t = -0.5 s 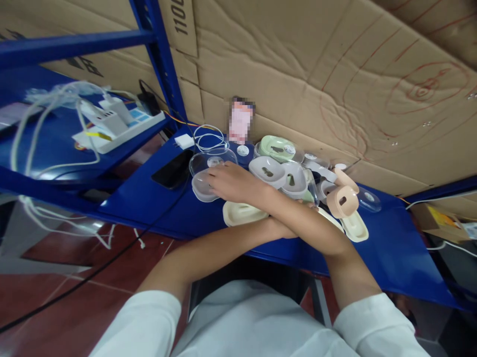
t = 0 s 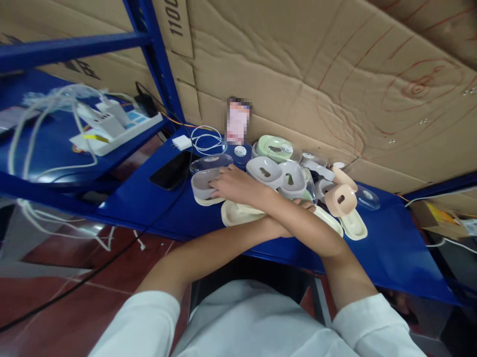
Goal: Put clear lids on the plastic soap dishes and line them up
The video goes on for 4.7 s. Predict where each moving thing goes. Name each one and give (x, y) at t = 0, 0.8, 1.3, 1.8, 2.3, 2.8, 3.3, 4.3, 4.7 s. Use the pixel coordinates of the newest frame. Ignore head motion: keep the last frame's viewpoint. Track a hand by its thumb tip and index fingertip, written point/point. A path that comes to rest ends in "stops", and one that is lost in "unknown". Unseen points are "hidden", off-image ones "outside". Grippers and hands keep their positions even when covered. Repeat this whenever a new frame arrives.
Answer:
grey soap dish: (291, 178) (291, 178) (291, 178) (291, 178) (291, 178) (291, 178) (301, 198) (285, 225) (287, 236)
grey soap dish: (208, 183) (315, 159) stops
cream soap dish base: hidden (256, 202) (256, 202) (256, 202) (267, 209) (282, 229) (280, 230) (275, 245) hidden
cream soap dish base: (329, 220) (316, 229) (309, 233) (280, 230) (273, 232) (324, 237) (348, 257) stops
right hand: (212, 195)/(217, 190) (319, 202)/(310, 189) (306, 253)/(301, 242) (289, 246)/(282, 230) (275, 227)/(270, 221) (312, 247)/(310, 233) (311, 225)/(306, 214) (289, 252)/(288, 237) (303, 257)/(295, 243)

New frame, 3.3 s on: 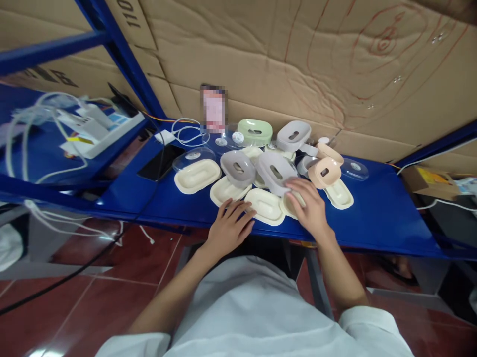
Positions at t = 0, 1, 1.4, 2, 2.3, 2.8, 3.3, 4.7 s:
grey soap dish: (277, 173) (264, 199) (268, 209) (268, 202) (269, 203) (270, 204) (268, 200) (263, 201)
cream soap dish base: (265, 206) (258, 219) hidden hidden hidden hidden hidden hidden
clear lid: hidden (281, 171) (281, 171) (281, 171) (281, 171) (274, 170) (275, 167) (263, 196)
left hand: (251, 221)/(256, 215) (249, 223)/(252, 208) (251, 226)/(259, 214) (251, 225)/(263, 211) (250, 225)/(262, 211) (249, 225)/(262, 212) (249, 224)/(264, 210) (250, 222)/(255, 203)
right hand: (289, 197)/(283, 187) (272, 224)/(269, 210) (287, 228)/(278, 216) (283, 221)/(277, 207) (285, 184)/(293, 167) (284, 189)/(275, 177) (277, 179)/(277, 159) (277, 214)/(268, 198)

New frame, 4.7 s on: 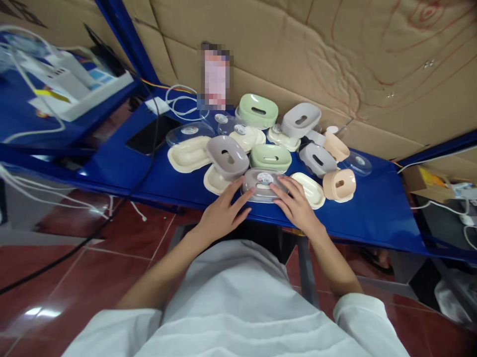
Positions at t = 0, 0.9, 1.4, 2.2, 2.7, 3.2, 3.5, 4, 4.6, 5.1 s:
grey soap dish: (262, 187) (270, 193) (392, 215) (380, 205) stops
grey soap dish: (227, 156) (227, 156) (227, 156) (238, 158) (243, 154) (223, 177) (232, 183) (247, 180) (251, 182) (254, 189)
cream soap dish base: (218, 179) (218, 179) (243, 182) (247, 179) (249, 184) hidden hidden hidden hidden hidden
clear lid: (263, 181) (270, 188) (394, 211) (382, 202) stops
clear lid: (189, 134) (189, 134) (189, 134) (189, 134) (189, 134) (189, 134) (189, 134) (203, 135) (250, 177) (254, 185)
left hand: (246, 208)/(254, 188) (239, 203)/(244, 191) (242, 205)/(247, 199) (263, 211)/(262, 200) (249, 201)/(256, 203) (223, 201)/(229, 183) (212, 182)/(218, 166) (204, 145)/(207, 132) (245, 197)/(253, 177) (244, 206)/(251, 182)
right hand: (275, 202)/(268, 185) (279, 212)/(279, 196) (379, 215)/(406, 217) (270, 181)/(260, 170) (259, 186)/(255, 172) (248, 200)/(238, 193) (252, 210)/(241, 198) (259, 203)/(252, 187) (260, 201)/(262, 175) (258, 208)/(261, 179)

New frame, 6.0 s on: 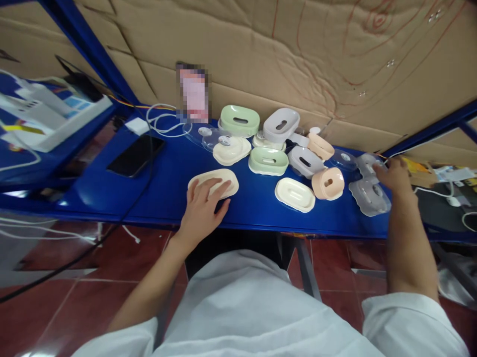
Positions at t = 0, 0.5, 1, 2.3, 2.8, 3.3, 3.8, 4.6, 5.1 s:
green soap dish: (268, 161) (268, 161) (268, 164) (258, 190) (260, 190) (263, 189) (261, 187) (261, 189) (267, 193)
cream soap dish base: (294, 194) (283, 192) (262, 194) hidden hidden hidden hidden hidden hidden
clear lid: (223, 141) (223, 141) (223, 141) (228, 152) (262, 186) (264, 186) (263, 182) (263, 184) (268, 189)
left hand: (227, 200)/(232, 183) (224, 198)/(229, 181) (248, 208)/(257, 200) (230, 163)/(228, 150) (255, 202)/(256, 187) (254, 202)/(259, 190) (253, 197)/(258, 183) (253, 197)/(261, 184) (251, 204)/(260, 188)
right hand: (374, 158)/(382, 162) (275, 218)/(267, 201) (275, 177)/(271, 170) (267, 206)/(271, 186) (268, 205)/(273, 181) (274, 205)/(272, 187) (274, 200)/(272, 180) (274, 201)/(274, 180) (274, 210)/(278, 185)

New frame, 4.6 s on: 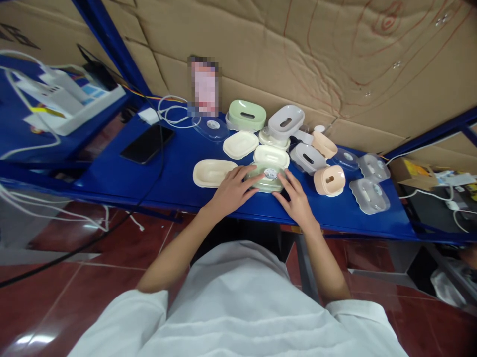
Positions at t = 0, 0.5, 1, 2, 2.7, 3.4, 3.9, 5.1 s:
green soap dish: (265, 179) (271, 183) (407, 213) (392, 202) stops
peach soap dish: (329, 180) (329, 180) (329, 180) (258, 185) (252, 184) (252, 185) (253, 185) (245, 187)
cream soap dish base: (214, 174) (214, 174) (231, 177) (247, 196) hidden hidden hidden hidden
clear lid: (268, 175) (272, 179) (410, 210) (395, 199) stops
clear lid: (212, 127) (212, 127) (212, 127) (212, 127) (212, 127) (212, 127) (209, 162) (246, 182)
left hand: (256, 188)/(265, 175) (255, 194)/(264, 179) (230, 195)/(235, 189) (244, 204)/(248, 182) (243, 201)/(245, 187) (220, 164)/(230, 150) (216, 174)/(217, 159) (239, 201)/(243, 180)
right hand: (276, 192)/(277, 172) (276, 201)/(282, 177) (389, 213)/(424, 214) (261, 201)/(252, 194) (257, 200)/(250, 187) (257, 200)/(251, 190) (258, 200)/(256, 181) (256, 201)/(252, 180)

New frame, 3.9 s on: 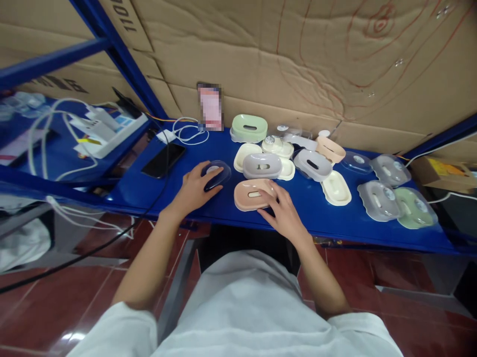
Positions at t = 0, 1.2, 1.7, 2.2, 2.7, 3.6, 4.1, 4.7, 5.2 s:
grey soap dish: (313, 165) (313, 165) (313, 165) (313, 165) (313, 165) (313, 165) (295, 169) (242, 198) (246, 201)
peach soap dish: (255, 194) (248, 197) (202, 164) stops
cream soap dish base: (336, 188) (336, 188) (336, 195) (257, 202) (257, 204) (255, 202) (254, 202) (249, 211) hidden
clear lid: (214, 175) (248, 192) (202, 160) stops
clear lid: hidden hidden hidden hidden (304, 174) (318, 206) (312, 198) (312, 198) (316, 199)
left hand: (221, 185)/(222, 171) (242, 211)/(244, 190) (221, 186)/(215, 164) (254, 217)/(261, 207) (244, 215)/(251, 209) (246, 215)/(249, 210) (244, 214)/(249, 201) (243, 214)/(249, 205) (244, 218)/(248, 207)
right hand: (261, 209)/(257, 190) (259, 210)/(253, 190) (330, 209)/(333, 204) (304, 194)/(298, 182) (311, 186)/(310, 187) (338, 197)/(334, 193) (317, 177)/(311, 174) (257, 216)/(248, 209) (315, 208)/(320, 191)

